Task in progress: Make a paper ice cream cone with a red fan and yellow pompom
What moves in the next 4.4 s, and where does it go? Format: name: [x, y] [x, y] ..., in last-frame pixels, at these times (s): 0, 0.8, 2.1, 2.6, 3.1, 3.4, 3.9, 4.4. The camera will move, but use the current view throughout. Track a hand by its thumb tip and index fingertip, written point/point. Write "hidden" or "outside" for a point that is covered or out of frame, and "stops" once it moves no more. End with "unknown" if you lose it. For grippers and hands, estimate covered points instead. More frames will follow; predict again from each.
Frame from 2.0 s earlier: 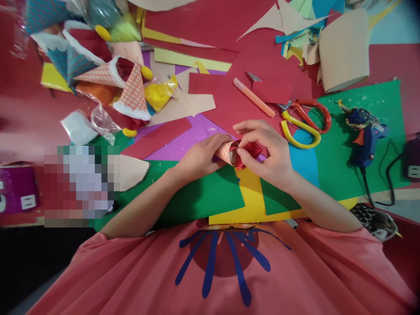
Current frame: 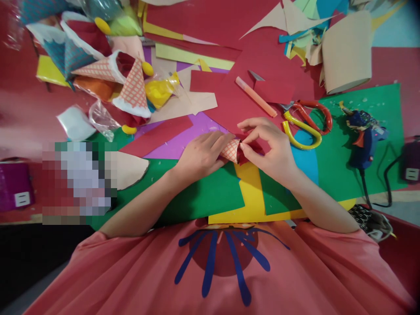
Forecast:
orange waffle-pattern paper cone: [230, 151] [226, 146] [228, 140] [227, 140] [227, 138] [221, 135] [223, 139] [223, 139]
red folded paper fan: [248, 151] [245, 144] [245, 126] [244, 127] [243, 125] [236, 120] [238, 124] [240, 129]
left hand: [227, 155]/[232, 137] [231, 158]/[231, 138] [227, 150]/[230, 127] [222, 149]/[228, 128] [223, 148]/[227, 127] [228, 145]/[222, 122] [230, 147]/[225, 126] [231, 149]/[226, 126]
right hand: [242, 143]/[244, 146] [248, 147]/[244, 149] [242, 138]/[242, 147] [239, 140]/[238, 147] [237, 140]/[238, 145] [254, 128]/[252, 134] [245, 136]/[241, 140] [242, 139]/[240, 145]

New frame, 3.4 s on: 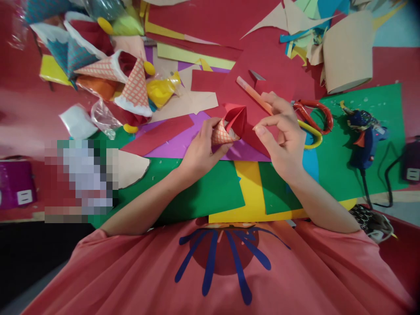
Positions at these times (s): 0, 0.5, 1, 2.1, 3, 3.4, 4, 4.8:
red folded paper fan: [236, 120] [238, 123] [240, 128] [240, 128] [238, 124] [239, 126] stops
left hand: [229, 144]/[223, 122] [231, 146]/[225, 126] [231, 148]/[226, 125] [223, 149]/[226, 127] [235, 146]/[228, 125] [235, 150]/[227, 128] stops
right hand: [255, 127]/[252, 133] [245, 135]/[242, 139] [242, 138]/[241, 144] [239, 140]/[239, 146] [249, 135]/[246, 139] [246, 138]/[244, 143] [244, 137]/[241, 143] [241, 141]/[240, 145]

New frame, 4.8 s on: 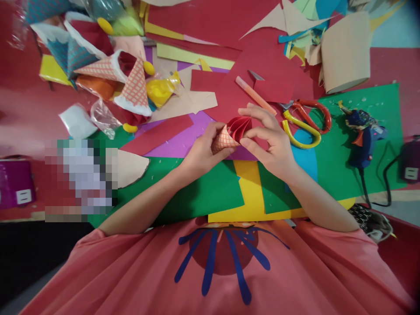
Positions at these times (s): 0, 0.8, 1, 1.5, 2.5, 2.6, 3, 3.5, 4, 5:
red folded paper fan: [240, 128] [237, 123] [236, 119] [240, 124] [241, 125] [241, 125] [238, 119] [241, 121] stops
left hand: [233, 149]/[228, 130] [235, 146]/[227, 129] [235, 139]/[228, 135] [241, 145]/[233, 138] [241, 143]/[233, 141] [240, 142]/[232, 137] [234, 133]/[229, 137] [237, 137]/[231, 137] [234, 136]/[232, 146] [233, 135]/[231, 144]
right hand: [240, 140]/[239, 145] [244, 143]/[241, 142] [255, 131]/[252, 133] [247, 135]/[245, 139] [244, 140]/[243, 145] [244, 138]/[243, 144] [264, 123]/[258, 125] [247, 134]/[247, 136] [245, 136]/[245, 140] [241, 140]/[244, 141]

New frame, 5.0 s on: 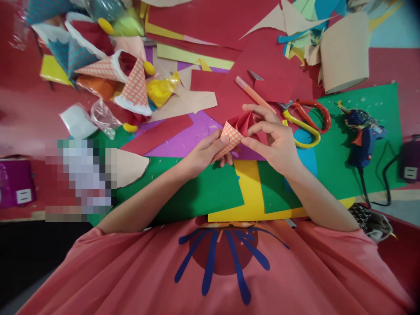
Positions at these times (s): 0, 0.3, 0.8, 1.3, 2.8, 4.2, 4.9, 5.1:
red folded paper fan: [242, 123] [240, 120] [241, 122] [242, 124] [239, 122] [241, 128] [241, 125] [236, 116]
left hand: [232, 134]/[231, 144] [231, 127]/[235, 147] [233, 134]/[233, 141] [236, 133]/[237, 146] [234, 135]/[230, 138] [242, 143]/[230, 134] [237, 139]/[232, 138] [226, 120]/[232, 138]
right hand: [240, 140]/[244, 141] [255, 128]/[253, 127] [248, 132]/[247, 134] [245, 133]/[244, 137] [249, 136]/[250, 133] [240, 145]/[242, 145] [238, 143]/[245, 139] [259, 126]/[260, 126]

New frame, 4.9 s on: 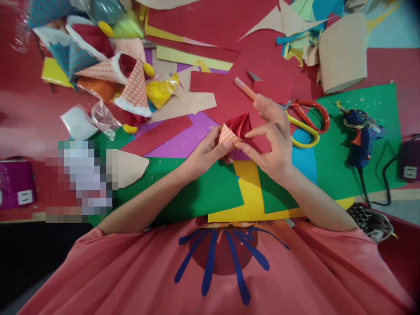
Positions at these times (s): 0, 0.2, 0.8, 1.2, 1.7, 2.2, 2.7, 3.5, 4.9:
orange waffle-pattern paper cone: [228, 140] [224, 137] [228, 144] [230, 146] [230, 147] [228, 146] [227, 145] [271, 147] [239, 151]
red folded paper fan: [240, 125] [235, 117] [241, 130] [242, 132] [240, 130] [238, 128] [236, 127] [267, 129] [236, 139]
left hand: [236, 140]/[231, 139] [224, 121]/[231, 139] [235, 139]/[235, 144] [236, 140]/[236, 145] [237, 139]/[235, 149] [235, 138]/[233, 147] [232, 135]/[234, 145] [226, 146]/[237, 128] [236, 134]/[229, 137]
right hand: [237, 144]/[244, 140] [257, 126]/[258, 126] [255, 130]/[250, 137] [246, 136]/[246, 142] [241, 138]/[241, 144] [237, 145]/[241, 146] [239, 143]/[241, 137] [246, 148]/[259, 112] [224, 160]/[223, 135]

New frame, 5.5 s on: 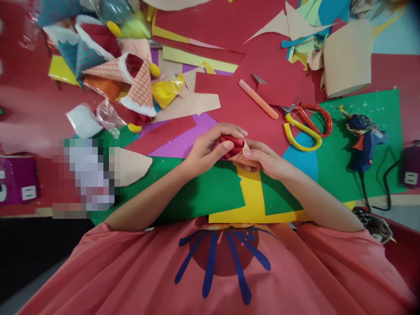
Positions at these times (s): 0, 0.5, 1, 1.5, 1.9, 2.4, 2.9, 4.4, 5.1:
orange waffle-pattern paper cone: [246, 157] [244, 159] [242, 153] [241, 150] [230, 144] [231, 153] [226, 145] [240, 148] [264, 128]
red folded paper fan: [232, 145] [232, 145] [231, 141] [236, 130] [232, 120] [232, 132] [227, 123] [241, 126] [253, 116]
clear bag of yellow clay: [167, 91] [167, 91] [167, 91] [167, 91] [167, 91] [167, 91] [167, 91] [172, 89] [207, 109]
left hand: [232, 143]/[240, 139] [240, 153]/[241, 142] [239, 163]/[239, 128] [240, 155]/[235, 117] [229, 134]/[235, 115] [240, 145]/[240, 122] [235, 138]/[227, 114] [186, 96]/[175, 73] [211, 122]/[204, 89]
right hand: [237, 150]/[230, 155] [240, 142]/[235, 161] [239, 146]/[231, 141] [243, 140]/[243, 135] [240, 146]/[247, 139] [255, 129]/[258, 135] [264, 120]/[263, 139] [239, 144]/[242, 122] [256, 129]/[260, 108]

